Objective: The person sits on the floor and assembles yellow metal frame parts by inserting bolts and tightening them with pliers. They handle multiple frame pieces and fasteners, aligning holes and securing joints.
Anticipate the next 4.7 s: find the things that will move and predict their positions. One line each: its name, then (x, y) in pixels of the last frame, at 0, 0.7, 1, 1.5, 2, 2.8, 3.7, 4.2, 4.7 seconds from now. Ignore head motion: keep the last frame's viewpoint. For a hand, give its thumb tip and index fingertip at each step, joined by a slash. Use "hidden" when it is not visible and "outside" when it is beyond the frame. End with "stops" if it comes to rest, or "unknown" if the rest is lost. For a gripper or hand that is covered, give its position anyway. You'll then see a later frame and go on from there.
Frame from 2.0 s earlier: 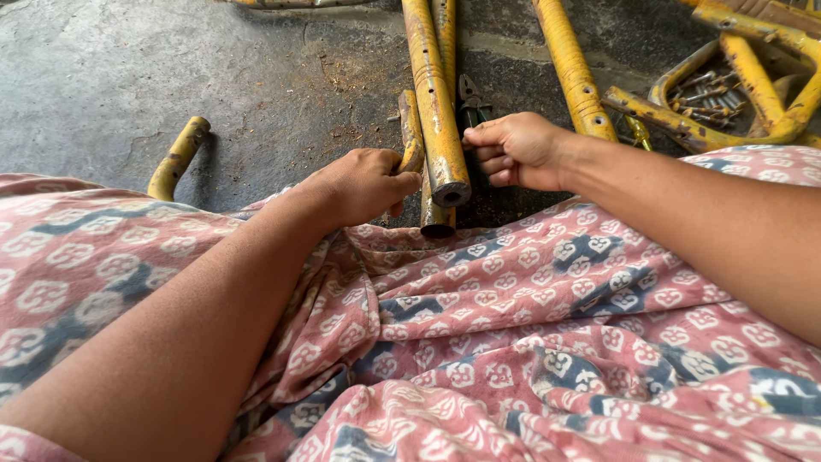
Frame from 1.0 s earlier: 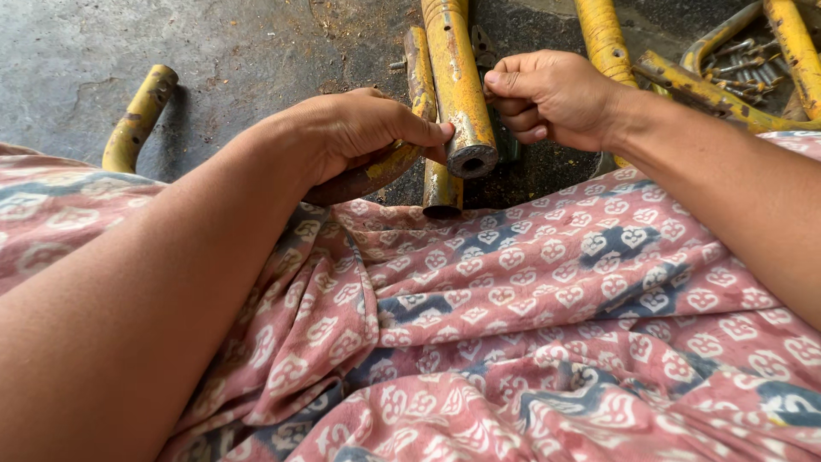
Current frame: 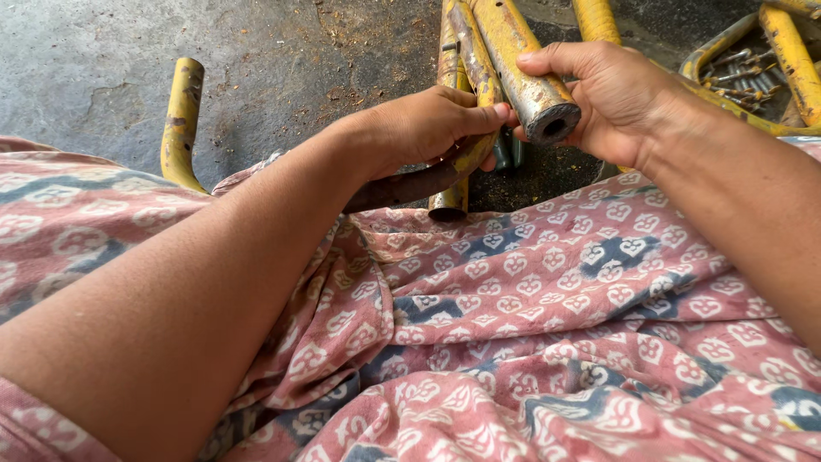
straight yellow tube with plugged end: (511, 45) (508, 12) (497, 17) (488, 10) (483, 8) (480, 12) (487, 18) (490, 17) (516, 34)
rusty U-shaped yellow tube: (446, 173) (482, 175) (479, 179) (482, 176) (478, 177) (480, 177) (481, 180) (477, 178) (458, 176)
long rusty bolt: (567, 79) (598, 51) (589, 67) (586, 67) (582, 67) hidden hidden (570, 74) hidden
left hand: (511, 107)/(505, 145) (555, 102)/(523, 154) (548, 118)/(512, 161) (548, 118)/(511, 159) (544, 116)/(511, 153) (542, 120)/(509, 155) (541, 127)/(508, 157) (541, 124)/(507, 159) (533, 118)/(511, 146)
right hand: (528, 58)/(513, 66) (610, 28)/(577, 47) (606, 51)/(588, 79) (597, 75)/(582, 68) (586, 51)/(587, 74) (586, 76)/(570, 75) (578, 82)/(565, 79) (582, 69)/(561, 72) (576, 69)/(562, 77)

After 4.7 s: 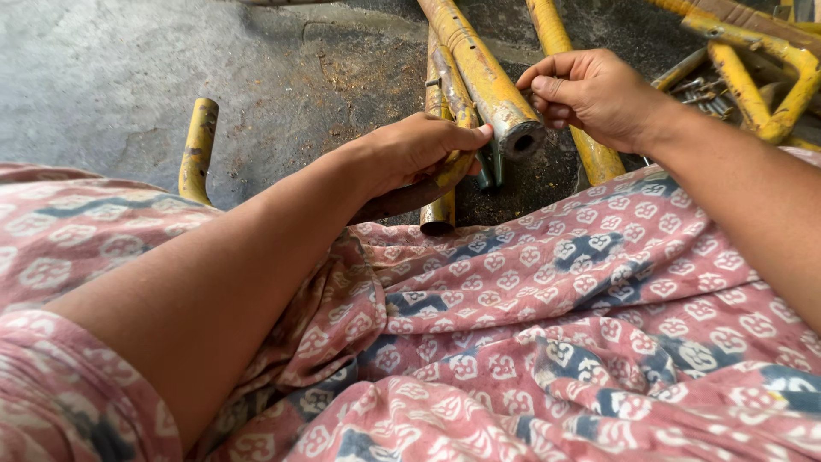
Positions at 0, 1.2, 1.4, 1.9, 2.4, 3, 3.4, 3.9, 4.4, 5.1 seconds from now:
straight yellow tube with plugged end: (471, 58) (464, 65) (466, 67) (464, 70) (460, 67) (458, 61) (453, 54) (452, 58) (448, 62) (471, 36)
rusty U-shaped yellow tube: (434, 187) (427, 185) (429, 185) (429, 189) (428, 190) (432, 193) (433, 191) (435, 193) (432, 192) (466, 166)
long rusty bolt: hidden (544, 100) (535, 103) (516, 107) (517, 106) (517, 109) (513, 109) (517, 113) (520, 117) (545, 60)
left hand: (496, 131)/(482, 157) (493, 155)/(466, 176) (492, 151)/(465, 177) (476, 128)/(462, 183) (471, 129)/(471, 176) (472, 133)/(469, 179) (473, 133)/(469, 182) (471, 134)/(469, 179) (467, 134)/(468, 173) (472, 54)/(480, 45)
right hand: (536, 85)/(525, 93) (495, 107)/(477, 118) (495, 105)/(478, 116) (522, 94)/(493, 114) (525, 87)/(507, 106) (522, 95)/(508, 116) (517, 100)/(529, 117) (506, 97)/(516, 130) (514, 112)/(535, 121) (571, 85)/(569, 77)

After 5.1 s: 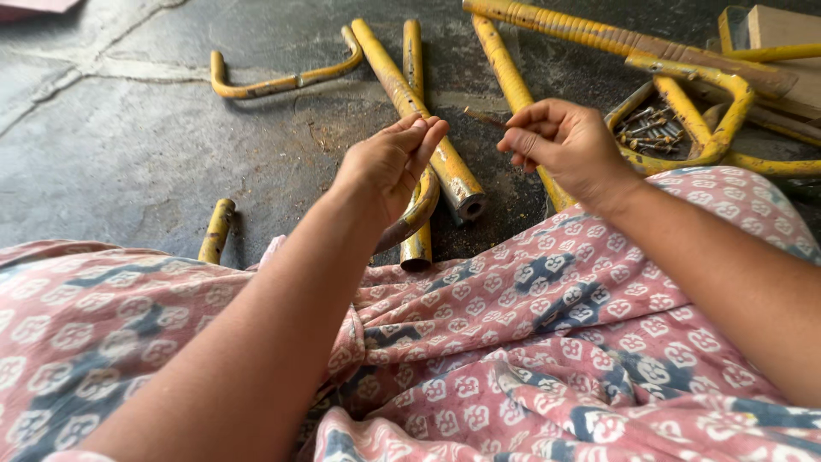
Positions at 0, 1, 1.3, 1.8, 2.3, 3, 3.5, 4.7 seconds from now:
long rusty bolt: (486, 118) (486, 125) (474, 133) (469, 155) (463, 166) (466, 166) (453, 140) (480, 136)
left hand: (423, 121)/(431, 111) (453, 128)/(450, 106) (446, 131)/(443, 117) (438, 143)/(433, 123) (440, 164)/(435, 141) (443, 166)/(446, 157) (433, 130)/(433, 122) (455, 143)/(463, 129)
right hand: (511, 136)/(510, 129) (515, 143)/(511, 132) (508, 148)/(503, 138) (495, 162)/(488, 152) (488, 165)/(482, 178) (488, 155)/(488, 190) (473, 130)/(476, 165) (499, 126)/(501, 163)

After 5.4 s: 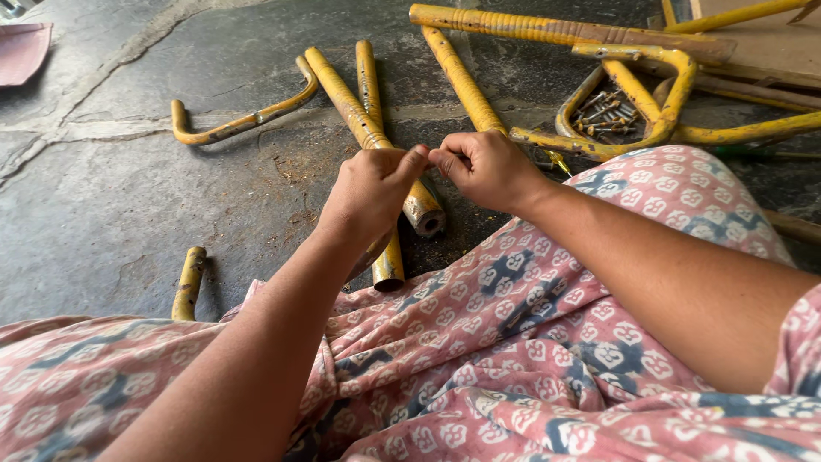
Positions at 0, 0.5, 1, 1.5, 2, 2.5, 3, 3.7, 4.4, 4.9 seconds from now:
long rusty bolt: (427, 158) (567, 82) hidden hidden hidden hidden hidden hidden hidden hidden
long silver bolt: hidden hidden hidden (761, 130) (444, 147) (426, 187) (426, 186) (421, 184) (428, 172) (415, 183)
left hand: (421, 149)/(413, 168) (432, 155)/(435, 164) (447, 168)/(450, 171) (460, 167)/(466, 166) (431, 153)/(427, 145) (402, 185)/(406, 209) (405, 175)/(404, 221) (401, 179)/(392, 205) (396, 163)/(402, 194) (394, 180)/(377, 195)
right hand: (434, 156)/(445, 166) (579, 76)/(594, 75) (726, 161)/(722, 151) (751, 128)/(758, 131) (466, 137)/(464, 133) (442, 185)/(437, 179) (443, 181)/(438, 176) (447, 180)/(447, 179) (447, 170)/(452, 164) (444, 180)/(445, 183)

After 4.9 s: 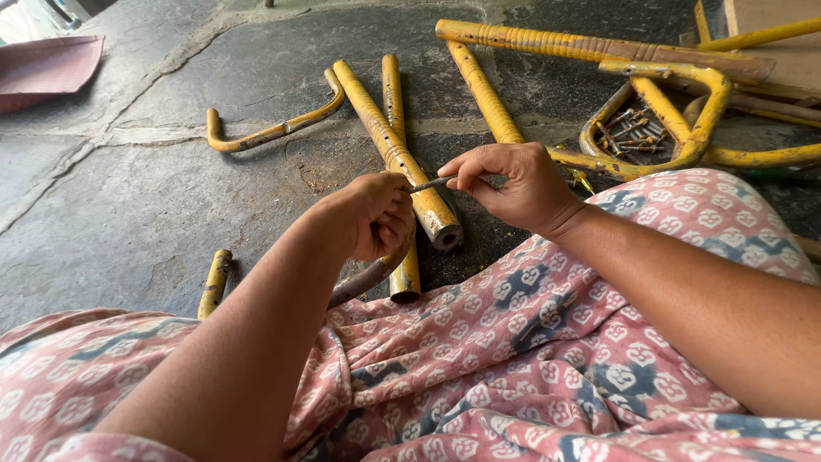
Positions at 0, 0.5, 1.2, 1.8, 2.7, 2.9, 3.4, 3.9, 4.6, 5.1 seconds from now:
long silver bolt: (431, 184) (432, 197) (439, 187) (441, 180) (428, 190) (429, 187) (425, 199) (436, 184) (435, 184) (458, 179)
left hand: (410, 181)/(394, 195) (417, 184)/(415, 210) (420, 180)/(422, 215) (404, 168)/(417, 183) (404, 176)/(407, 213) (401, 184)/(389, 201) (408, 202)/(391, 215) (405, 192)/(414, 191) (387, 207)/(380, 215) (373, 196)/(381, 209)
right hand: (460, 181)/(461, 184) (453, 191)/(457, 192) (465, 184)/(468, 184) (462, 176)/(468, 176) (456, 186)/(466, 181) (457, 186)/(473, 188) (453, 191)/(480, 195) (459, 181)/(479, 188) (464, 178)/(491, 186) (480, 166)/(479, 163)

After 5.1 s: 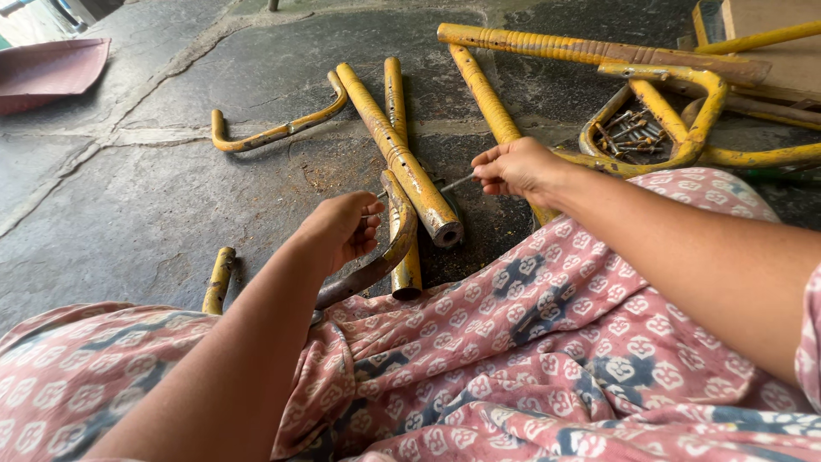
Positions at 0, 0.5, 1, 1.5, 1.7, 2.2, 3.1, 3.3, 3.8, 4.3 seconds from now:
rusty U-shaped yellow tube: (389, 259) (386, 266) (383, 265) (381, 273) (379, 273) (370, 270) (393, 262) (391, 263) (398, 262) (415, 259)
long silver bolt: (457, 182) (454, 190) (443, 191) (439, 183) (449, 189) hidden hidden hidden hidden hidden
left hand: (373, 198)/(381, 211) (406, 214)/(405, 230) (412, 210)/(417, 219) (415, 218)/(416, 223) (416, 218)/(416, 225) (408, 208)/(418, 215) (442, 198)/(435, 210) (436, 202)/(432, 209) (443, 200)/(433, 213) (456, 201)/(440, 217)
right hand: (478, 170)/(477, 167) (469, 179)/(470, 181) (447, 185)/(451, 193) (444, 181)/(458, 195) (442, 175)/(457, 194) (430, 177)/(442, 190) (455, 154)/(454, 169) (441, 176)/(450, 163) (463, 153)/(459, 163) (477, 154)/(476, 158)

